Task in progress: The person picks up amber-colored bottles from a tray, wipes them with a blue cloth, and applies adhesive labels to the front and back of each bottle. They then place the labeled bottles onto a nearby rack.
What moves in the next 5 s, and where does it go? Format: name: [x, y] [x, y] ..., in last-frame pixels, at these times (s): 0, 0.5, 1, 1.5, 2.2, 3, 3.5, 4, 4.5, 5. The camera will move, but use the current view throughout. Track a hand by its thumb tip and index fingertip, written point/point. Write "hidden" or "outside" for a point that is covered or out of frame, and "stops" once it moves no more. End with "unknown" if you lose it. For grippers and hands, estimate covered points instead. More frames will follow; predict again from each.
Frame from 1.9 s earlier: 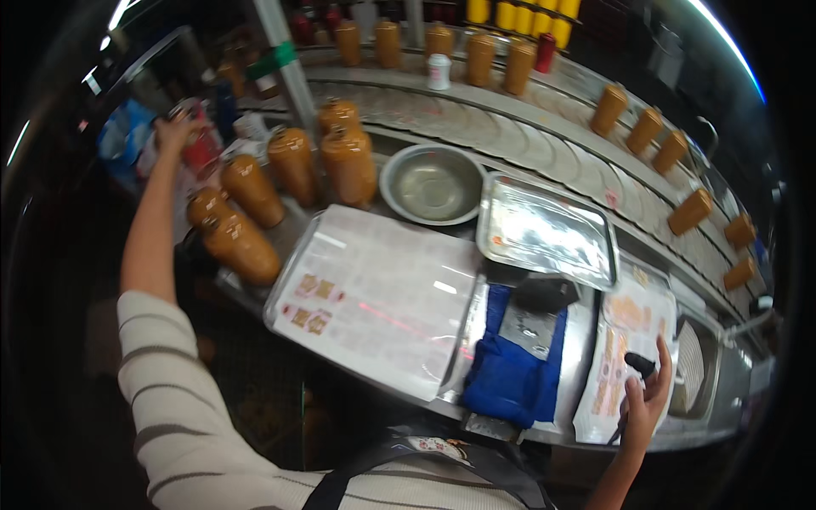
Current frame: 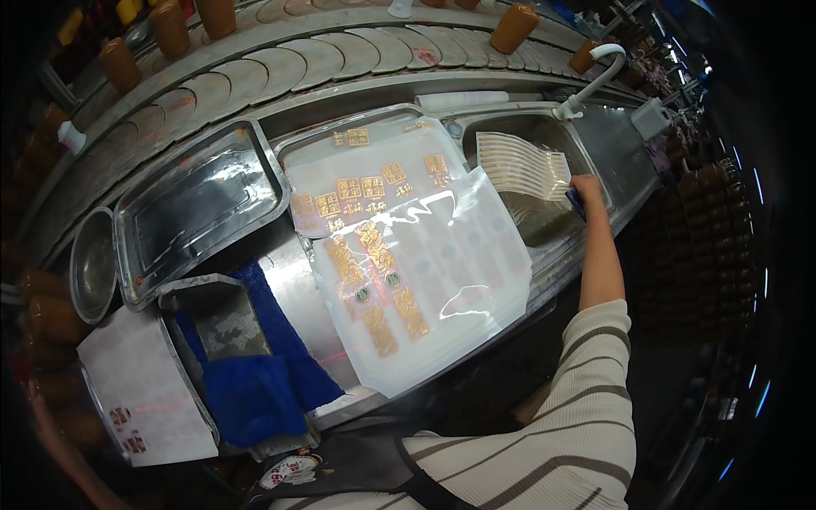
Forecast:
single gold-striped decal sheet: [523, 166] [552, 110] [295, 10] [172, 189] [196, 207] [204, 206] [207, 208] [178, 212] [172, 226] [162, 227]
small dark blue scraper: [575, 201] [607, 132] outside [325, 181] [286, 179] [309, 171] [330, 166] [286, 162] [272, 175] [476, 192]
right hand: [567, 180]/[570, 182] [604, 85]/[603, 85] outside [291, 139]/[285, 134] [253, 148]/[230, 147] [276, 144]/[259, 143] [285, 146]/[291, 143] [244, 137]/[249, 138] [234, 152]/[240, 151] [470, 147]/[471, 140]

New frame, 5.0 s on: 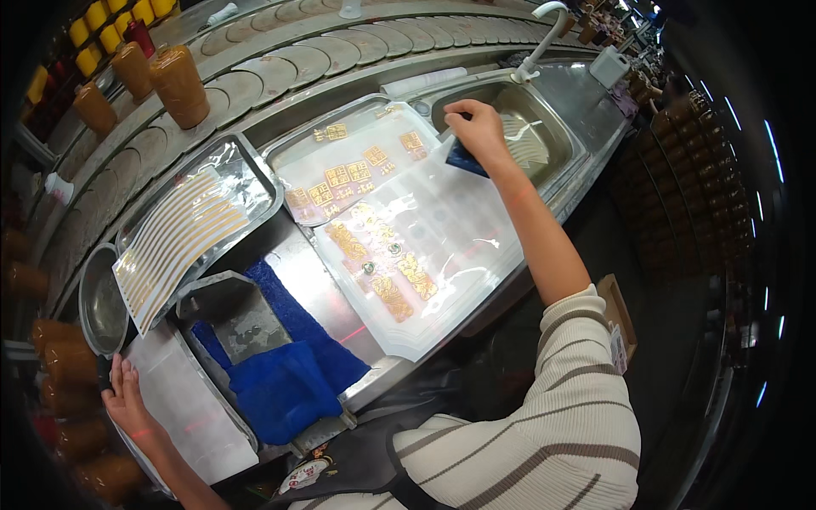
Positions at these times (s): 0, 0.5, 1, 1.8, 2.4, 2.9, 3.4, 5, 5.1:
stack of gold-striped decal sheets: [523, 140] [491, 152] [486, 162] [484, 160] [474, 161] [474, 167] [494, 166] [501, 22] [481, 15]
small dark blue scraper: [464, 158] [537, 169] [535, 167] [532, 166] [523, 166] [519, 165] [524, 166] [612, 10] outside
left hand: [122, 368]/[120, 375] [113, 403]/[112, 395] [124, 421]/[122, 418] [131, 419]/[129, 421] [139, 412]/[132, 409] [143, 417]/[136, 417] [148, 423]/[145, 421] [362, 133]/[347, 131] [366, 114]/[349, 120]
right hand: [451, 118]/[451, 111] [537, 151]/[542, 146] [527, 153]/[539, 148] [506, 148]/[513, 144] [500, 150]/[502, 138] [496, 149]/[504, 148] [504, 157]/[504, 154] outside outside

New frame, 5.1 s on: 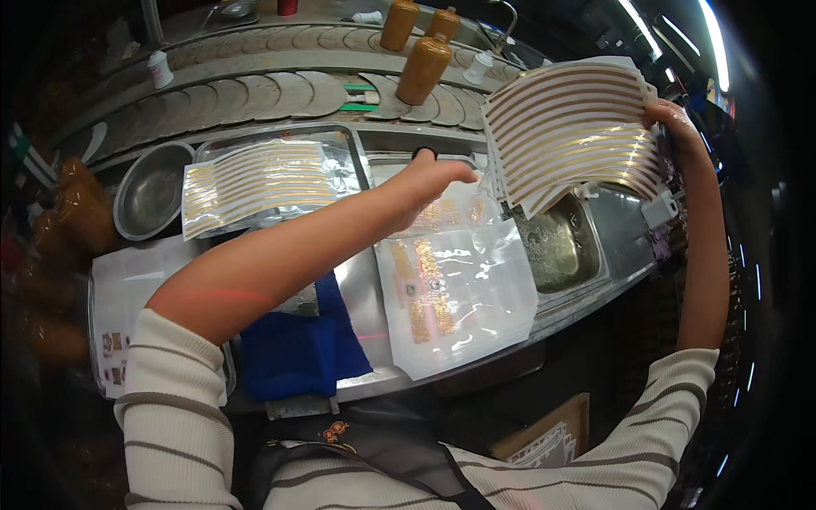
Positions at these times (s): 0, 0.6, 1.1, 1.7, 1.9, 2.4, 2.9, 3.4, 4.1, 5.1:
stack of gold-striped decal sheets: [571, 134] [265, 151] [274, 178] [261, 182] [260, 182] [259, 181] [244, 189] stops
amber bottle: hidden [54, 337] [54, 337] [54, 337] [54, 337] [54, 337] [54, 337] [60, 330] [290, 338] [311, 308]
small dark blue scraper: [666, 150] [367, 149] [361, 174] [388, 229] [404, 250] [414, 264] [436, 274] [429, 301] hidden hidden
left hand: [468, 175]/[448, 172] [186, 171]/[195, 165] [203, 178]/[199, 177] [191, 218]/[177, 174] [204, 236]/[183, 172] [211, 229]/[180, 194] [63, 313]/[40, 317] [48, 304]/[32, 314] [275, 297]/[259, 286] [126, 326]/[109, 308]
right hand: [648, 114]/[644, 114] [330, 126]/[342, 128] [329, 151]/[334, 154] [355, 183]/[355, 165] [371, 202]/[366, 183] [386, 224]/[379, 209] [408, 230]/[400, 215] [398, 257]/[390, 242] [301, 399]/[320, 321] [310, 374]/[332, 294]

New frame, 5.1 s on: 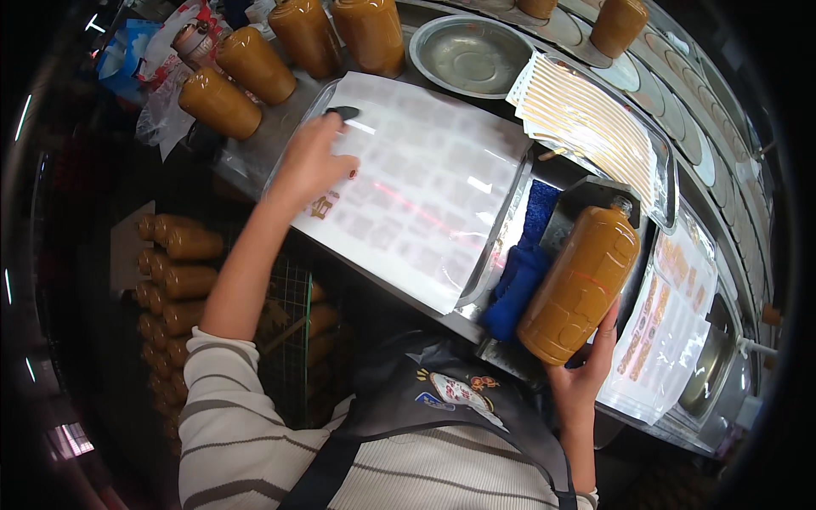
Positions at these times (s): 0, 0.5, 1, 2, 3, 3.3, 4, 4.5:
gold character label with red logo: [342, 175] [393, 103] [383, 98] [611, 289] [601, 289] [601, 290] [595, 281] [596, 280]
left hand: [354, 163]/[340, 134] [398, 105]/[383, 91] [388, 85]/[389, 76] [621, 244]/[620, 234] [612, 242]/[620, 221] [616, 241]/[624, 217] [575, 299]/[559, 263] [577, 300]/[555, 271]
right hand: [543, 343]/[617, 294] [547, 339]/[619, 293] [540, 343]/[613, 293] [590, 302]/[614, 263] [587, 309]/[615, 269] stops

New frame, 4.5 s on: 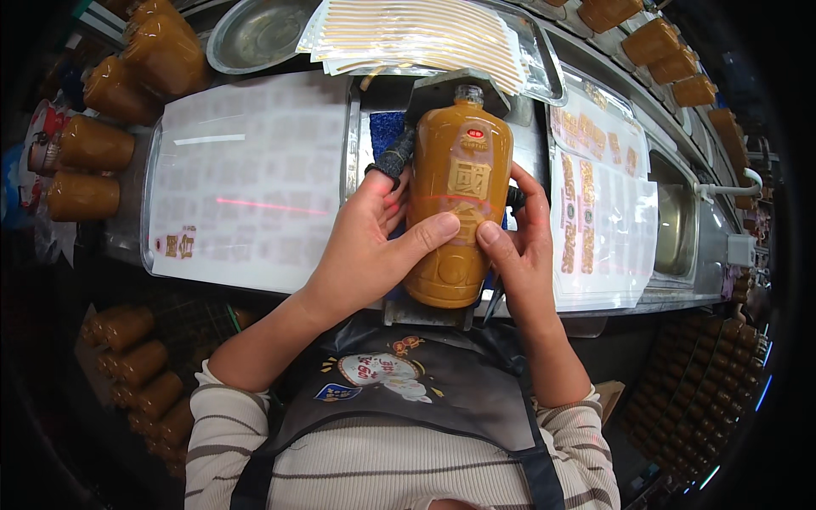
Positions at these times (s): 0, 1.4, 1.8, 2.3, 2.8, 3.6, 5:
small dark blue scraper: [493, 301] [496, 302] [501, 302] [504, 295] [500, 234] [502, 237] [507, 293]
left hand: [454, 219]/[419, 197] [454, 226]/[430, 175] [454, 226]/[431, 167] [456, 211]/[432, 180] [459, 187]/[434, 133] [467, 139]/[455, 111] [465, 186]/[434, 139]
right hand: [479, 224]/[507, 162] [482, 226]/[508, 161] [489, 224]/[508, 166] [494, 212]/[507, 165] [477, 148]/[493, 122] [488, 145]/[490, 123] [496, 204]/[514, 153]

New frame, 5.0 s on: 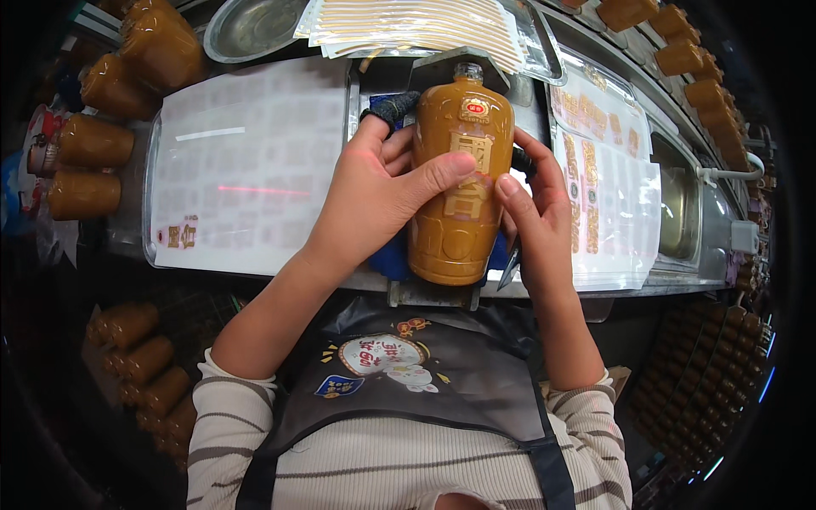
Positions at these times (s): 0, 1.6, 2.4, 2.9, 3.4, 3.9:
small dark blue scraper: [510, 266] [518, 106] [474, 213] [543, 209] [519, 262] [488, 264]
left hand: [461, 155]/[430, 113] [474, 220]/[435, 141] [418, 176]/[426, 142] [451, 198]/[423, 129] [455, 257]/[462, 218] [466, 182]/[436, 160]
right hand: [494, 174]/[511, 126] [506, 114]/[513, 77] [473, 257]/[472, 226] [535, 193]/[554, 187] [524, 204]/[520, 208] [486, 196]/[516, 174]

